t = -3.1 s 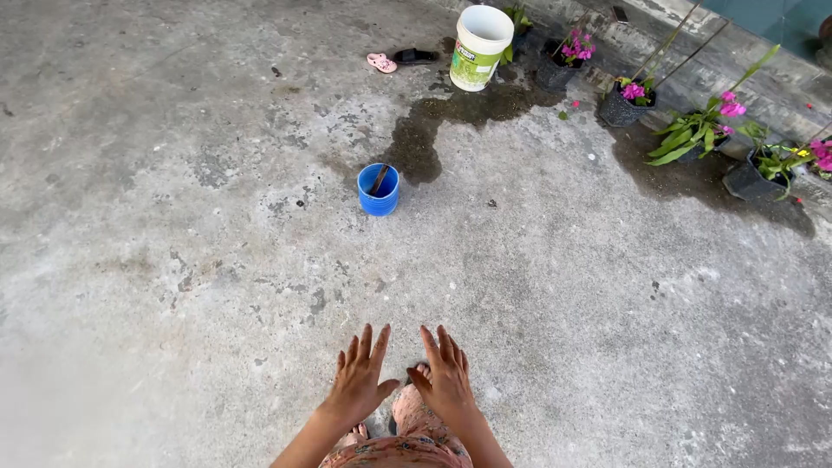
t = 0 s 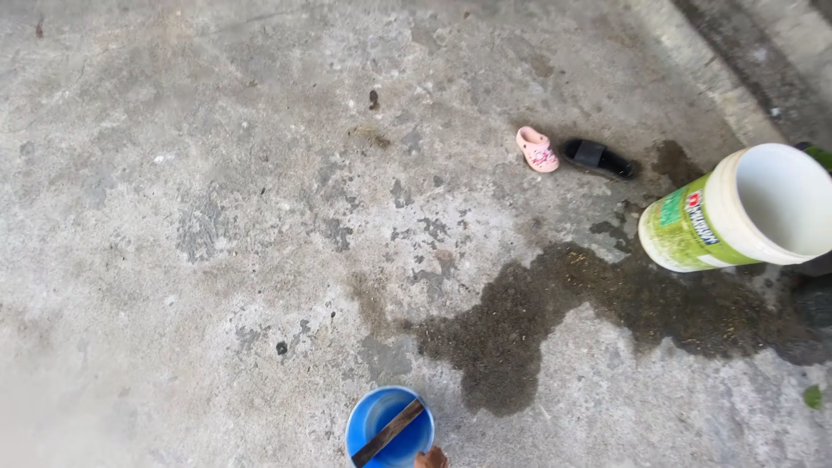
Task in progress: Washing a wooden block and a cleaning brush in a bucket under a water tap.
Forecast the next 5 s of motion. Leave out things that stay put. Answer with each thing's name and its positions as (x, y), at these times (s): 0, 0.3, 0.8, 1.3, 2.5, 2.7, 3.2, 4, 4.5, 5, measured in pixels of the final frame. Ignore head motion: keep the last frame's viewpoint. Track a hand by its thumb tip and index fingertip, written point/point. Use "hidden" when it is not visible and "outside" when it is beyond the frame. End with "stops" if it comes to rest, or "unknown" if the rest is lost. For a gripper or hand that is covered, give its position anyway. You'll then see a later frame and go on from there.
blue bucket with wooden crossbar: hidden hidden hidden (387, 229) (387, 10) outside outside outside outside outside

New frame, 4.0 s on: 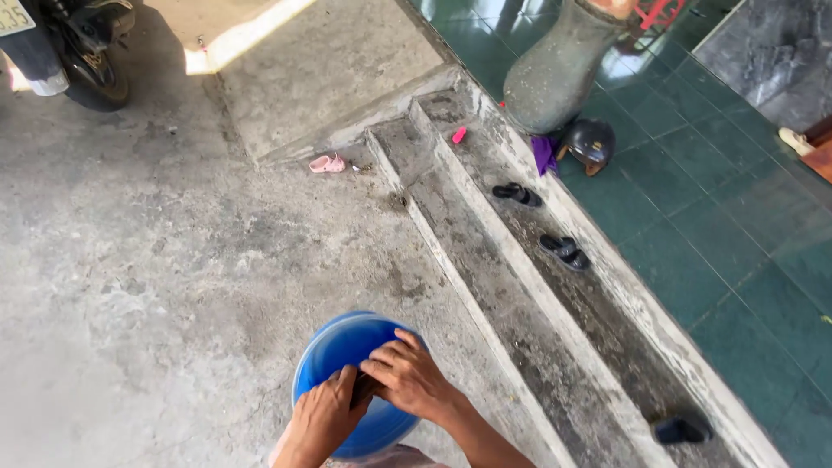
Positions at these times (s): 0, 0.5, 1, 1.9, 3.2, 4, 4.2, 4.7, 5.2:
blue bucket with wooden crossbar: (360, 385) (342, 318) (339, 275) (360, 216) (413, 104) (426, 51) (443, 30) outside outside
left hand: (369, 392)/(350, 386) (344, 330)/(335, 316) (343, 285)/(335, 276) (359, 236)/(354, 223) (409, 130)/(403, 123) (425, 76)/(418, 69) (435, 65)/(431, 56) (464, 14)/(459, 8) outside
right hand: (369, 383)/(362, 363) (355, 316)/(350, 296) (347, 270)/(347, 253) (367, 206)/(368, 194) (417, 87)/(418, 77) (430, 40)/(434, 29) (447, 8)/(452, 2) outside outside

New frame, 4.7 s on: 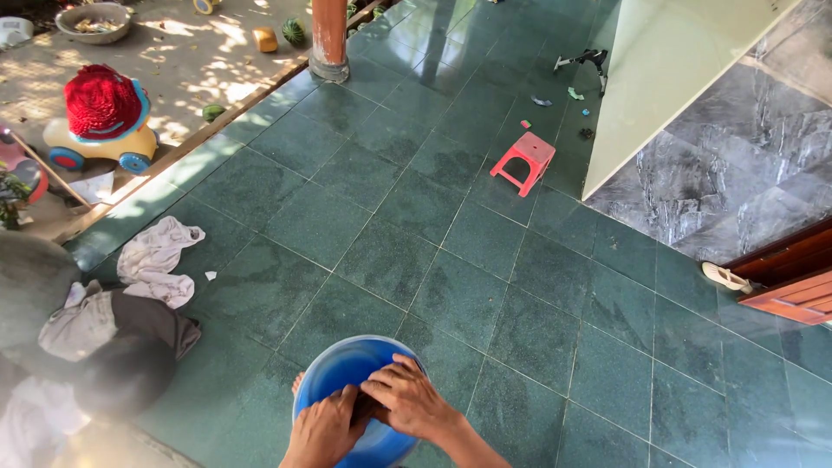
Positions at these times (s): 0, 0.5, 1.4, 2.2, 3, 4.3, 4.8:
blue bucket with wooden crossbar: (359, 402) (382, 324) (401, 182) (438, 99) (453, 43) outside outside
left hand: (361, 417)/(350, 405) (378, 337)/(375, 323) (400, 200)/(391, 193) (434, 122)/(432, 111) (451, 69)/(446, 62) (489, 5)/(485, 3) outside
right hand: (367, 407)/(361, 384) (390, 326)/(389, 307) (410, 176)/(411, 157) (443, 89)/(449, 78) (456, 29)/(460, 25) outside outside

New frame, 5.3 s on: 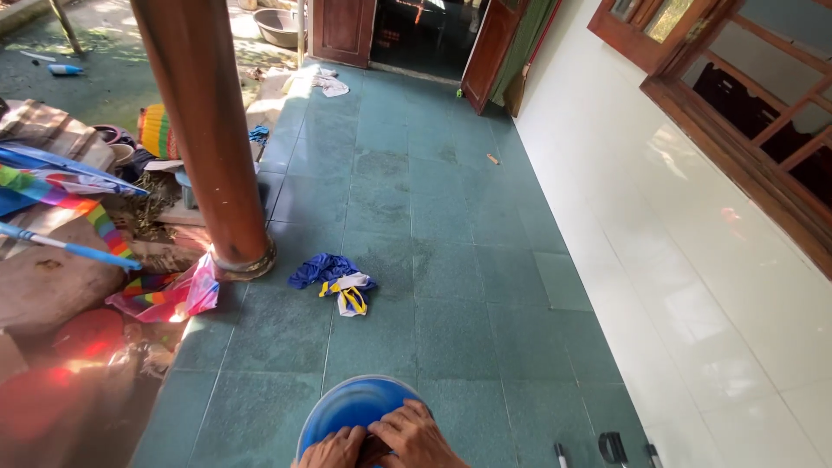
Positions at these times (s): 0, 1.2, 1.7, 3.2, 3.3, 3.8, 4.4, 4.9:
blue bucket with wooden crossbar: (364, 429) (389, 281) (386, 267) (360, 165) (354, 160) (349, 135) (342, 124) (336, 122)
left hand: (366, 450)/(359, 441) (391, 297)/(384, 291) (388, 276)/(379, 272) (363, 170)/(356, 170) (359, 170)/(351, 167) (353, 144)/(346, 140) (345, 136)/(338, 132) (339, 127)/(332, 124)
right hand: (377, 457)/(372, 426) (396, 284)/(395, 265) (394, 273)/(389, 253) (368, 161)/(360, 149) (361, 157)/(356, 144) (355, 131)/(349, 120) (350, 116)/(341, 107) (343, 126)/(333, 111)

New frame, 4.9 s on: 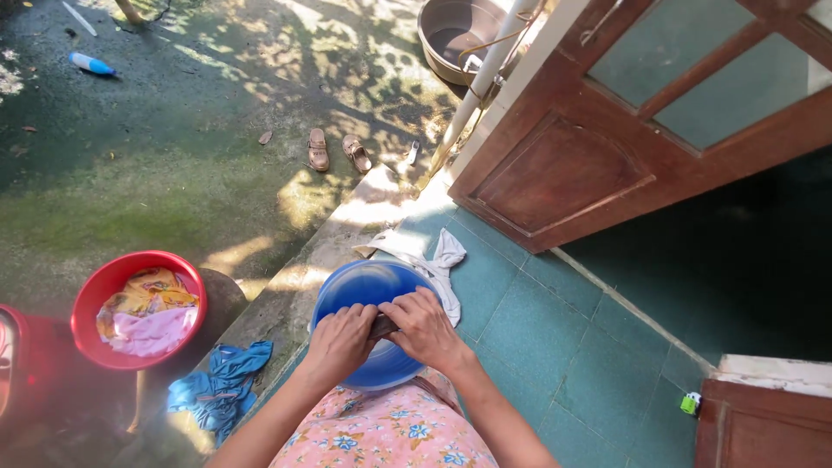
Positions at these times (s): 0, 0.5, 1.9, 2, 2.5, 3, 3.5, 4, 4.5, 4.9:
blue bucket with wooden crossbar: (376, 324) (380, 314) (366, 268) (367, 257) (350, 200) (346, 150) (351, 142) (341, 161) (364, 180) (402, 180)
blue tap handle: hidden hidden (505, 182) (505, 182) (505, 182) (505, 182) (505, 182) (505, 182) (470, 201) (499, 191)
left hand: (375, 336)/(369, 321) (387, 320)/(374, 312) (368, 284)/(360, 269) (369, 275)/(360, 259) (350, 222)/(347, 204) (335, 194)/(337, 172) (347, 175)/(340, 158) (344, 174)/(337, 163) (370, 178)/(364, 184) (412, 176)/(402, 186)
right hand: (384, 335)/(381, 308) (395, 321)/(388, 298) (380, 276)/(373, 251) (380, 265)/(373, 240) (362, 208)/(358, 183) (345, 153)/(350, 133) (355, 148)/(355, 132) (411, 119)/(422, 116) (462, 196)/(482, 207) (497, 182)/(502, 198)

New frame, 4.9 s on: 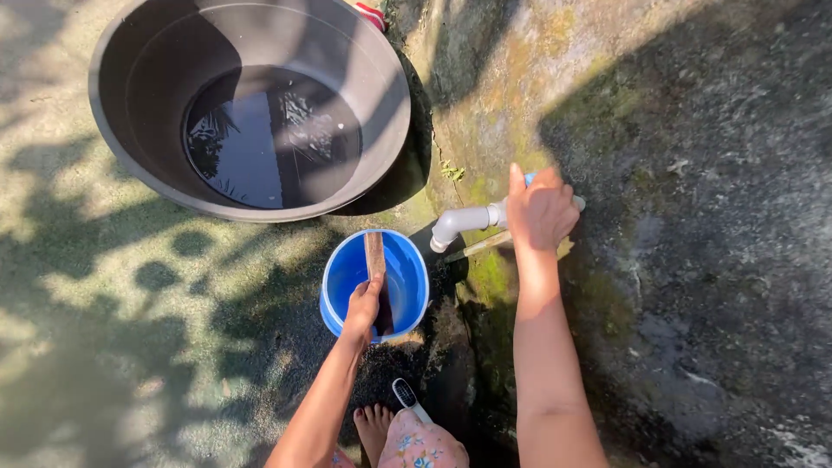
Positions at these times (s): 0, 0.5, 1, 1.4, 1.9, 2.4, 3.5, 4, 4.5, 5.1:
blue bucket with wooden crossbar: (374, 286) (405, 273) (403, 268) (398, 275) (397, 285) (393, 282) (400, 281) stops
blue tap handle: (533, 189) (541, 168) stops
left hand: (382, 269)/(375, 280) (408, 262)/(399, 271) (408, 261)/(406, 264) (408, 262)/(404, 269) (407, 279)/(403, 280) (392, 286)/(395, 284) (394, 292)/(384, 261) (395, 297)/(382, 266) (399, 305)/(386, 271) (399, 306)/(386, 272)
right hand: (509, 172)/(538, 187) (525, 145)/(544, 170) (517, 143)/(533, 169) (514, 150)/(532, 165) (452, 267)/(447, 260) (404, 287)/(408, 260) (410, 292)/(410, 281) (443, 291)/(443, 256) (438, 293)/(437, 260) (432, 293)/(440, 260)

